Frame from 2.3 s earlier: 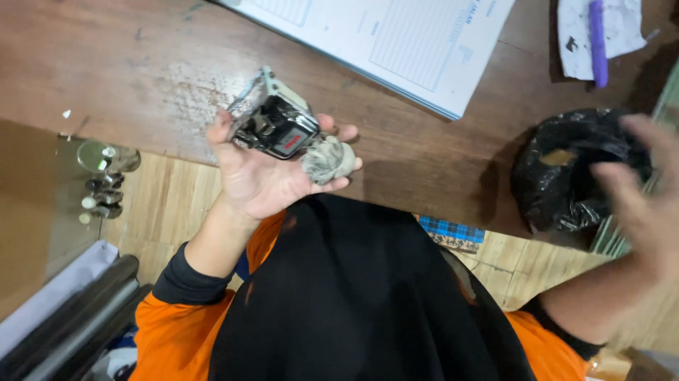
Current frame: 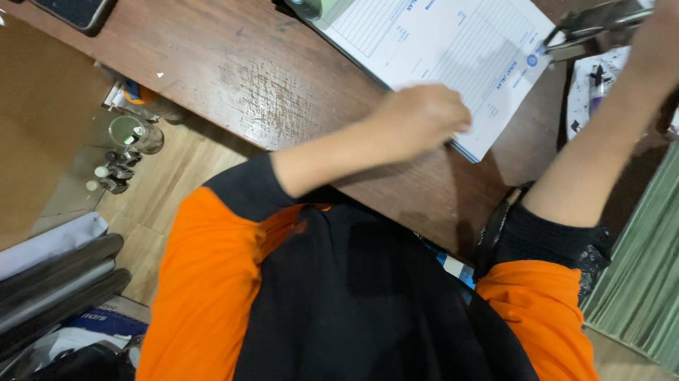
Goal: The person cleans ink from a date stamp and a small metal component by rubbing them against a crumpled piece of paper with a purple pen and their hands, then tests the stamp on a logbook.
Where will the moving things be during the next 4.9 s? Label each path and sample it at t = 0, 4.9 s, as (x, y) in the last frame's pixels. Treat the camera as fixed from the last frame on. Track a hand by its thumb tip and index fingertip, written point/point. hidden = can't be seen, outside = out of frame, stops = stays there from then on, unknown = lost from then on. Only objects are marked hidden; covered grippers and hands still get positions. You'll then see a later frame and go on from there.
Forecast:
logbook of delivery forms: (451, 53) (447, 69)
left hand: (470, 128)/(465, 132) (475, 162)/(474, 136)

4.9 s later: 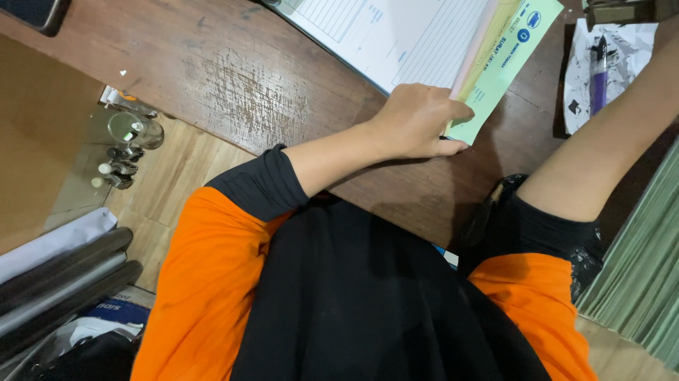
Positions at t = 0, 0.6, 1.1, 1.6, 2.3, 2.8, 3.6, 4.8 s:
metal date stamp: hidden hidden hidden (387, 48) (401, 101) (405, 108) (502, 101) (503, 71)
wad of dirty tissue: hidden hidden hidden (383, 135) (364, 165) (365, 173) (445, 170) hidden
logbook of delivery forms: (435, 48) (437, 55) (458, 69) stops
ink-stained white paper: (603, 70) (603, 70) (603, 70) (603, 70) (614, 88) (505, 78) stops
purple pen-like tool: (599, 80) (599, 80) (599, 80) (599, 80) (620, 110) (521, 95) (521, 95) hidden
left hand: (463, 147)/(463, 120) (283, 3)/(269, 22) (450, 0)/(523, 57) (412, 101)/(428, 89) (389, 143)/(391, 142) (392, 155)/(385, 159) (463, 143)/(459, 157) (502, 109)/(512, 34)

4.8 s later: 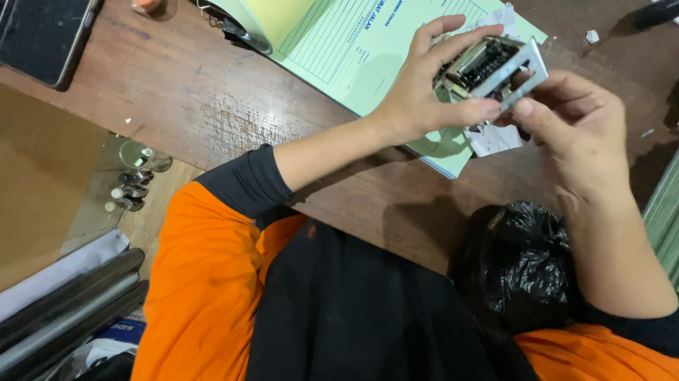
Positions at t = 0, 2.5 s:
metal date stamp: (488, 70) (418, 34)
left hand: (488, 107)/(493, 33) (446, 87)/(422, 104)
right hand: (514, 111)/(518, 85) (546, 116)/(561, 103)

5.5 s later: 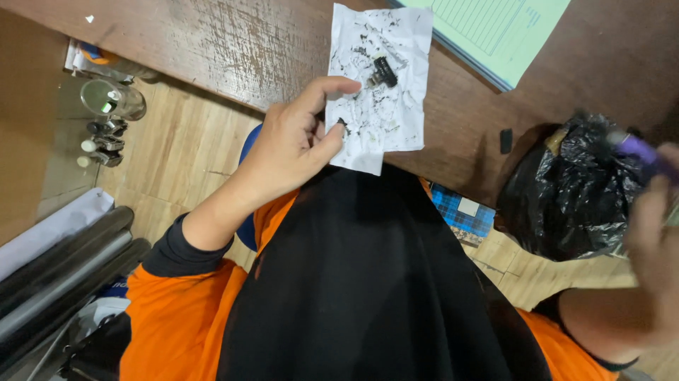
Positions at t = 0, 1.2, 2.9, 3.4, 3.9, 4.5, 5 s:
ink-stained white paper: (379, 87) (449, 115) (395, 121) stops
purple pen-like tool: hidden (551, 171) hidden hidden hidden (464, 156) (476, 149)
small metal ink pad holder: (382, 72) (450, 105) (409, 115) (409, 115) (397, 120) (393, 132) (399, 124)
small black ink pad: (506, 141) (506, 141) (506, 141) (506, 141) (506, 141) (399, 141) (399, 133)
black plastic bag: (573, 190) (573, 190) hidden hidden (552, 176) stops
left hand: (338, 126)/(357, 91) (410, 147)/(447, 91) (354, 32)/(336, 28) (400, 116)/(358, 125) (390, 110)/(375, 115) (374, 128)/(369, 138) (388, 121)/(377, 133)

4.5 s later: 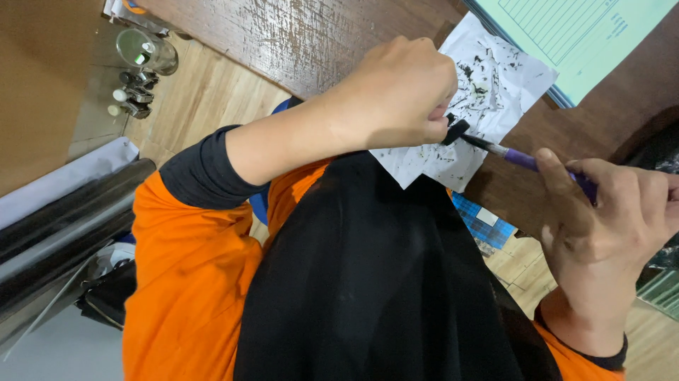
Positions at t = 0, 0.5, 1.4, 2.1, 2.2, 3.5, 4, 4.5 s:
purple pen-like tool: (522, 159) (539, 153) (557, 128) (540, 139) (540, 141) (510, 137) (533, 140) (534, 147)
small metal ink pad holder: (449, 120) (459, 112) (481, 95) (493, 94) (493, 94) hidden (500, 79) (502, 85)
small black ink pad: (456, 131) (464, 123) (487, 103) (496, 102) (498, 101) (512, 80) (511, 81) (511, 85)
left hand: (427, 112)/(419, 122) (445, 107)/(432, 118) (475, 90)/(454, 101) (490, 89)/(465, 99) (490, 89)/(467, 100) (498, 82)/(470, 103) stops
right hand: (593, 202)/(542, 150) (589, 157)/(573, 142) (574, 142)/(586, 130) (547, 156)/(562, 141) (547, 158)/(561, 145) (507, 162)/(524, 145) (530, 166)/(546, 147) (531, 172)/(549, 153)

